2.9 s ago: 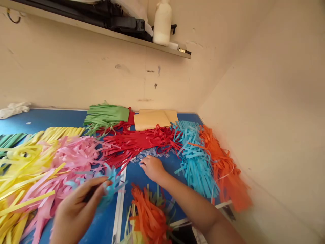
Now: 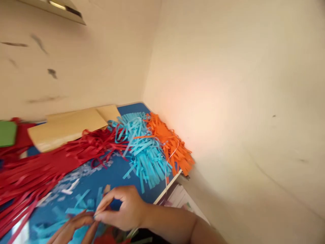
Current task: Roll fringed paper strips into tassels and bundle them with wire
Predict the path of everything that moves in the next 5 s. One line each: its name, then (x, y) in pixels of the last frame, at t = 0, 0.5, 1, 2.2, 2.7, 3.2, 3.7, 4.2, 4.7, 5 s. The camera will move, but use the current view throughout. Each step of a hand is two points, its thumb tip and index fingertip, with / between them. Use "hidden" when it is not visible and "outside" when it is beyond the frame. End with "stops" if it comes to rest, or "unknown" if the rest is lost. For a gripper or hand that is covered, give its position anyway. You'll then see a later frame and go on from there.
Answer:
light blue paper tassel: (81, 217) (97, 224) (112, 230) (113, 231) (110, 235) (106, 239) (102, 243) stops
thin white string: (172, 155) (173, 158) (107, 198) (125, 205) (177, 179) (177, 169) (177, 161) stops
right hand: (87, 227)/(92, 218) (181, 139)/(180, 143) (101, 199)/(103, 201) (83, 231)/(81, 235) (182, 127)/(178, 136) (83, 163)/(84, 165) (72, 159)/(76, 160) (69, 161)/(76, 160) (66, 162)/(69, 162) (93, 138)/(95, 135)

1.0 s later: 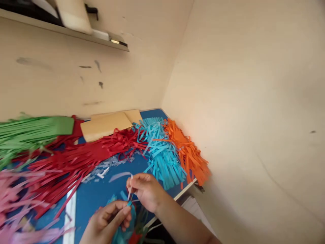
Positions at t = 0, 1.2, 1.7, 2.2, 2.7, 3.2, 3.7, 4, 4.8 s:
light blue paper tassel: (124, 222) (126, 223) (122, 226) (119, 229) (116, 232) stops
thin white string: (130, 186) (142, 198) (191, 185) (191, 175) (191, 167) stops
bunch of orange, green and yellow tassels: (136, 234) (136, 234) (121, 242) outside outside outside outside hidden hidden
left hand: (133, 209)/(131, 223) (117, 212)/(114, 213) unknown
right hand: (129, 183)/(128, 187) (114, 206)/(111, 210) (198, 134)/(194, 142) (112, 155)/(112, 157) (106, 150)/(108, 152) (104, 152)/(108, 152) (102, 151)/(103, 152) (121, 136)/(122, 134) (111, 144)/(112, 145)

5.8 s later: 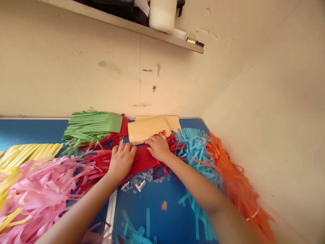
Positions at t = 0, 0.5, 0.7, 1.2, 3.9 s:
red paper tassel: (143, 157) (148, 156) (148, 156) (143, 159) (144, 214)
left hand: (133, 154)/(133, 153) (141, 162)/(139, 157) (141, 163)/(140, 157) (136, 156)/(139, 157) unknown
right hand: (146, 148)/(146, 147) (161, 153)/(164, 154) (158, 145)/(157, 147) (150, 155)/(145, 151) (160, 220)/(155, 213)

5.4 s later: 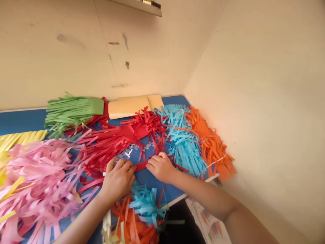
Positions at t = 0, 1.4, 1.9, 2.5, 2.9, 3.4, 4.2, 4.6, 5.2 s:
red paper tassel: (141, 166) (140, 163) (144, 160) (142, 162) (142, 160) (141, 163) (142, 163) (142, 161) (144, 161)
left hand: (134, 169)/(136, 169) (130, 164)/(125, 170) (137, 166)/(140, 165) (137, 162)/(140, 161) (131, 164)/(136, 162) (132, 170)/(140, 164) (135, 166)/(133, 167) (134, 163)/(132, 164) (141, 162)/(142, 164)
right hand: (147, 167)/(148, 167) (151, 159)/(154, 159) (151, 158)/(153, 158) (144, 161)/(142, 155) (172, 141)/(164, 135) (146, 163)/(144, 163) (150, 158)/(152, 158) (150, 156)/(151, 156) (147, 158)/(149, 159)

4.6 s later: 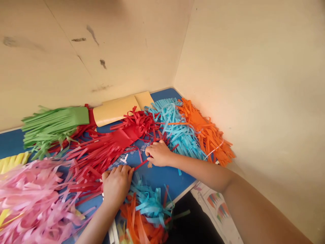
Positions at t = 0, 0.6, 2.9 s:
red paper tassel: (140, 165) (142, 164) (110, 210)
left hand: (132, 168)/(131, 169) (138, 167)/(140, 168) (112, 194)/(113, 186)
right hand: (148, 158)/(149, 158) (144, 162)/(147, 161) (150, 149)/(148, 148)

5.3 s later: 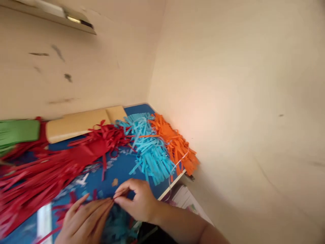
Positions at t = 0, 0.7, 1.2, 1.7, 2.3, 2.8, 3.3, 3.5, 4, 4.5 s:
red paper tassel: (84, 210) (61, 230) (67, 241) outside outside outside outside stops
thin white string: (178, 163) (178, 163) (174, 162) (120, 204) (100, 214) (148, 185) (154, 161) stops
right hand: (110, 202)/(112, 197) (108, 210)/(105, 210) (188, 146)/(188, 153) (112, 203)/(109, 193) (89, 223)/(88, 208) (155, 157)/(154, 167) unknown

